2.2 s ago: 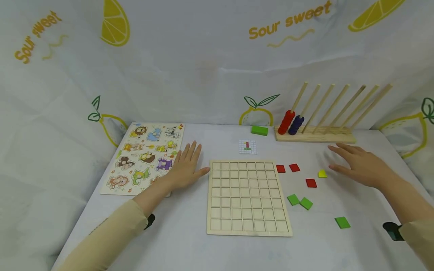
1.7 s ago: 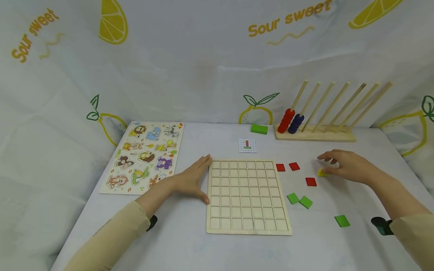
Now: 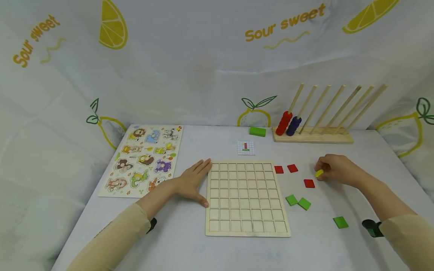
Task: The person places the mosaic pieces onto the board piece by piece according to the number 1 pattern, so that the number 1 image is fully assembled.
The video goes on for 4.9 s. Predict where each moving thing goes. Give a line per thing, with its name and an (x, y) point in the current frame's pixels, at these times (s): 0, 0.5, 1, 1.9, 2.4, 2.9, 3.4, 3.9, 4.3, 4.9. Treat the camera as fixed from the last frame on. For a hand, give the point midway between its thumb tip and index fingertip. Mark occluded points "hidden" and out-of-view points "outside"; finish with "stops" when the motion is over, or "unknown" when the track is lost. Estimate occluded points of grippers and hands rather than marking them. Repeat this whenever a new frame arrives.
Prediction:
yellow mosaic tile: (319, 173) (318, 169) (301, 159) (255, 162) (238, 165) (233, 172) (233, 175) stops
right hand: (322, 176) (322, 173) (304, 164) (260, 162) (244, 165) (238, 172) (239, 174) (239, 176) (239, 177) (242, 166)

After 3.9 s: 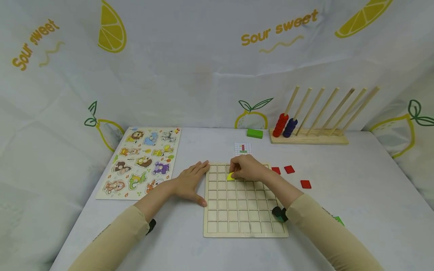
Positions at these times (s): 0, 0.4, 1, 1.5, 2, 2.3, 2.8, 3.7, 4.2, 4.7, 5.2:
red square mosaic tile: (276, 170) (276, 170) (276, 170) (276, 170) (276, 170) (276, 170) (275, 171) (275, 170) (273, 159) (256, 164) (243, 169)
right hand: (237, 177) (236, 178) (239, 168) (265, 159) (282, 165) (282, 170) (281, 172) (282, 171) (280, 160) (263, 164) (249, 168)

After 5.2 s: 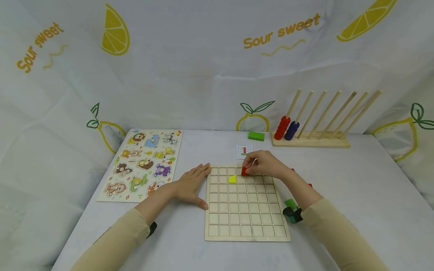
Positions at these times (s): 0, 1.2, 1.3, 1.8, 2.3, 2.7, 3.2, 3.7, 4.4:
right hand: (250, 170) (245, 178) (245, 179) (246, 180) (245, 177) (262, 165) (286, 166) (295, 171) (296, 175)

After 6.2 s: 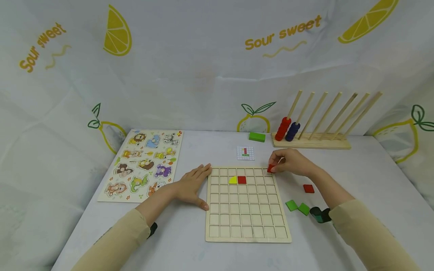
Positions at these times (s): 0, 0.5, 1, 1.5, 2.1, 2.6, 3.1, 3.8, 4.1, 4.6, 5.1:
red square mosaic tile: (271, 169) (254, 174) (244, 185) (243, 188) stops
right hand: (276, 169) (259, 173) (250, 182) (248, 187) (247, 188) (249, 185) (273, 175) (310, 180) (311, 184) (312, 189) (313, 190)

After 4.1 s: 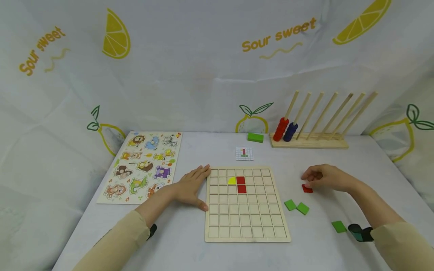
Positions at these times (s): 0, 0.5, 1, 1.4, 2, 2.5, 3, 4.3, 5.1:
red square mosaic tile: (307, 188) (306, 188) (306, 187) (306, 187) (303, 183) (289, 178) (270, 180) (243, 196) (243, 198)
right hand: (309, 183) (310, 188) (311, 189) (311, 189) (308, 184) (295, 178) (276, 180) (249, 194) (248, 197)

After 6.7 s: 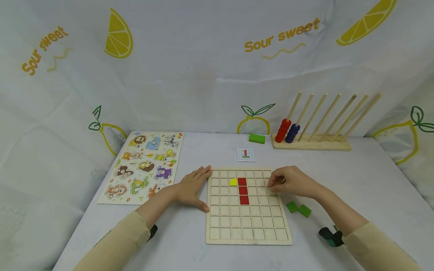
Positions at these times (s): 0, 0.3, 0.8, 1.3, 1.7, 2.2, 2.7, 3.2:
green square mosaic tile: (292, 207) (292, 207) (292, 207) (291, 206) (289, 203) (287, 198) (283, 191) (271, 189)
right hand: (276, 190) (285, 196) (294, 206) (294, 208) (293, 205) (292, 199) (287, 191) (275, 189)

